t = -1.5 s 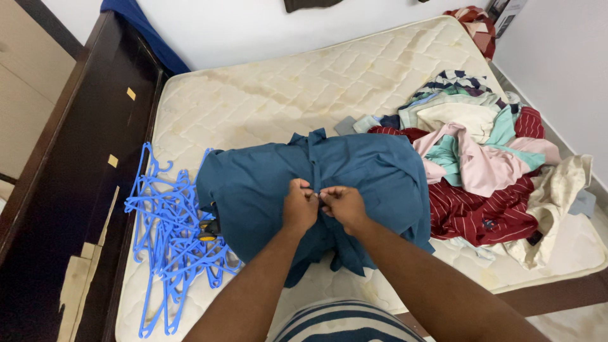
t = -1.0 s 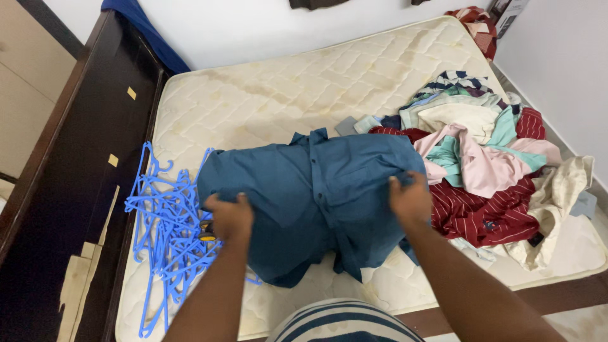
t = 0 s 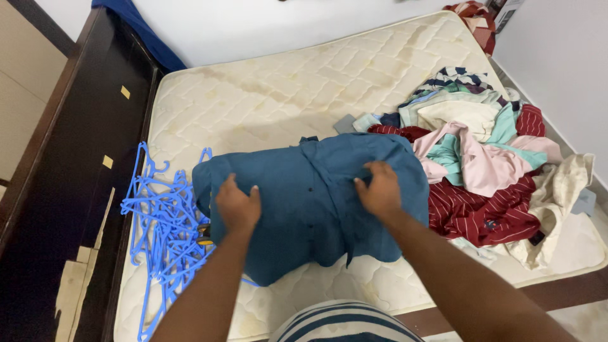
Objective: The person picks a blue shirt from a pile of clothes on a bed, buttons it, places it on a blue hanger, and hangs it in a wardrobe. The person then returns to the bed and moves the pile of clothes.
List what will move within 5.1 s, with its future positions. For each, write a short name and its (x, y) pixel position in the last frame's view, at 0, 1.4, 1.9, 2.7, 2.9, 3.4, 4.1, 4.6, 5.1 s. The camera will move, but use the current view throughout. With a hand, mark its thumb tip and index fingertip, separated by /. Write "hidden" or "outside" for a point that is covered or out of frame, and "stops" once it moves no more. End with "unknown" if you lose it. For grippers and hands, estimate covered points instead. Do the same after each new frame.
left hand: (256, 189)/(234, 177) (313, 190)/(312, 196) (314, 192)/(314, 198) (256, 199)/(231, 196) (224, 208)/(206, 209) (221, 174)/(211, 172) (309, 195)/(302, 198) (306, 191)/(305, 195) (314, 191)/(315, 197)
right hand: (357, 181)/(367, 166) (321, 193)/(318, 192) (315, 196)/(314, 193) (373, 185)/(389, 177) (408, 186)/(420, 190) (402, 156)/(411, 151) (328, 193)/(339, 182) (322, 188)/(320, 192) (321, 192)/(323, 190)

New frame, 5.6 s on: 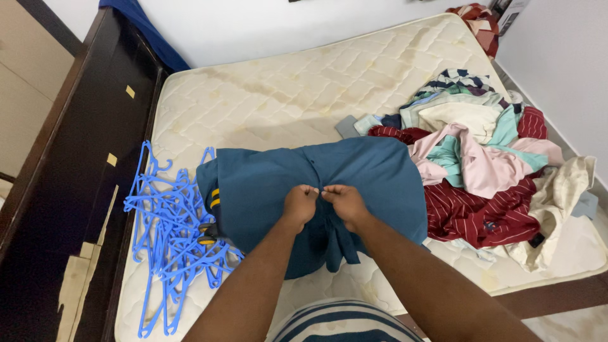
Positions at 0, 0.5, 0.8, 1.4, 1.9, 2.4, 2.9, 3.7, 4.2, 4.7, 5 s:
left hand: (317, 189)/(318, 195) (316, 189)/(316, 196) (317, 189)/(318, 198) (315, 191)/(317, 199) (304, 193)/(293, 193) (235, 211)/(224, 217) (235, 173)/(207, 172) (313, 216)/(306, 211) (324, 208)/(325, 214) stops
right hand: (323, 193)/(321, 191) (324, 193)/(320, 193) (325, 193)/(319, 193) (319, 196)/(317, 193) (328, 193)/(330, 184) (413, 194)/(426, 197) (395, 161)/(416, 152) (331, 208)/(334, 211) (331, 206)/(329, 209) (329, 208)/(326, 210) (328, 211)/(327, 209)

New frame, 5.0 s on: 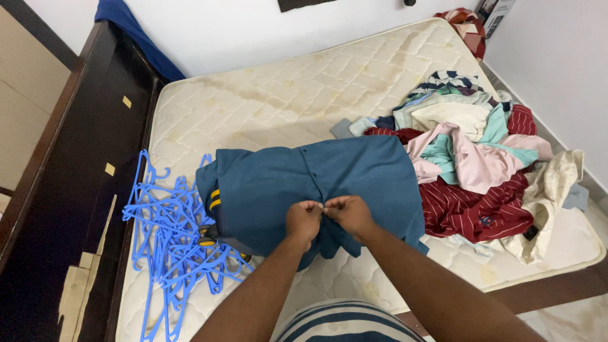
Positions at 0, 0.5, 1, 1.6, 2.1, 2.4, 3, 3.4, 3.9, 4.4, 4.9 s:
teal blue button-up shirt: (315, 193) (316, 193) (318, 192) (317, 192) (314, 194) (315, 190) (319, 187) (321, 188) (315, 185) (316, 184) (319, 180)
left hand: (321, 207)/(324, 210) (318, 207)/(316, 206) (317, 208)/(310, 202) (247, 201)/(217, 201) (218, 183)/(225, 192) (262, 182)/(223, 165) (325, 230)/(327, 218) (325, 221)/(323, 218) (315, 203)/(315, 202) (321, 213)/(323, 206) (324, 213)/(326, 211)
right hand: (325, 210)/(324, 208) (322, 212)/(323, 208) (326, 205)/(325, 207) (388, 190)/(415, 186) (411, 163)/(414, 166) (359, 173)/(391, 146) (333, 209)/(345, 202) (330, 201)/(346, 203) (322, 200)/(339, 194) (333, 188)/(339, 188) (339, 180)/(342, 184)

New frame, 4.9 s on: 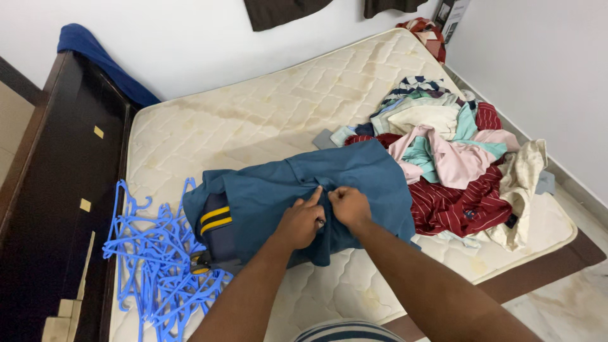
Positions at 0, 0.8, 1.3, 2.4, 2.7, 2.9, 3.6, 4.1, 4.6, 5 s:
left hand: (317, 225)/(319, 224) (318, 231)/(321, 229) (322, 214)/(323, 208) (337, 208)/(335, 202) (338, 208)/(336, 205) (338, 207)/(336, 205) (337, 204)/(334, 205) (336, 203)/(336, 212) (331, 202)/(334, 207) (331, 200)/(339, 204)
right hand: (329, 191)/(331, 195) (329, 202)/(331, 199) (336, 202)/(337, 203) (340, 202)/(342, 196) (340, 202)/(344, 198) (341, 199)/(342, 196) (345, 201)/(343, 190) (338, 208)/(341, 196) (338, 208)/(342, 198) (339, 202)/(341, 195)

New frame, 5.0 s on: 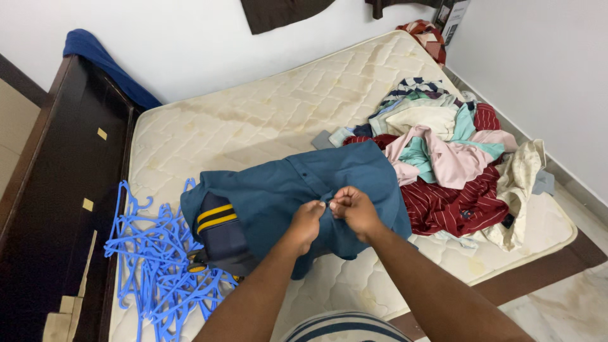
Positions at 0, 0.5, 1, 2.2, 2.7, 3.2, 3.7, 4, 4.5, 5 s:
teal blue button-up shirt: (307, 195) (307, 199) (302, 204) (292, 216) (291, 217) (296, 221) stops
left hand: (323, 202)/(331, 205) (296, 201)/(296, 202) (249, 208)/(251, 206) (251, 216)/(245, 204) (245, 206)/(242, 206) (255, 258)/(252, 256) (256, 194)/(257, 194) (257, 172)/(249, 165) (272, 173)/(270, 162) (276, 157)/(276, 145)
right hand: (331, 204)/(333, 197) (343, 194)/(347, 184) (369, 192)/(364, 190) (341, 186)/(334, 167) (346, 189)/(344, 189) (360, 242)/(361, 240) (325, 187)/(325, 177) (332, 173)/(333, 158) (322, 167)/(322, 154) (310, 166)/(314, 161)

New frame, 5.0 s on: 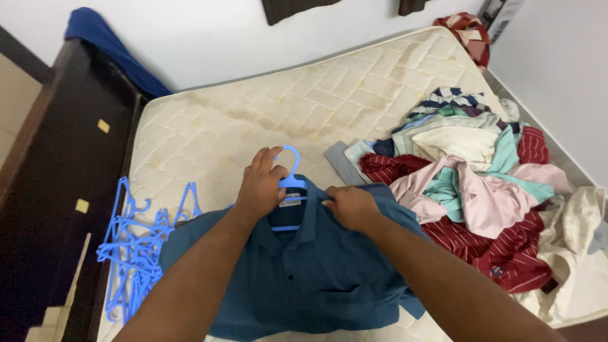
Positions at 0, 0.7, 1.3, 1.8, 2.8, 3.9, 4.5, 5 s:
teal blue button-up shirt: (299, 271) (308, 286) (303, 330) outside outside outside hidden hidden
blue plastic hanger: (290, 183) (278, 192) (211, 275) outside outside hidden hidden hidden
left hand: (284, 189)/(285, 175) (232, 230)/(221, 230) outside/(154, 338) outside unknown
right hand: (323, 203)/(328, 195) (324, 207)/(325, 196) (307, 275)/(279, 237) outside/(215, 340) outside outside unknown

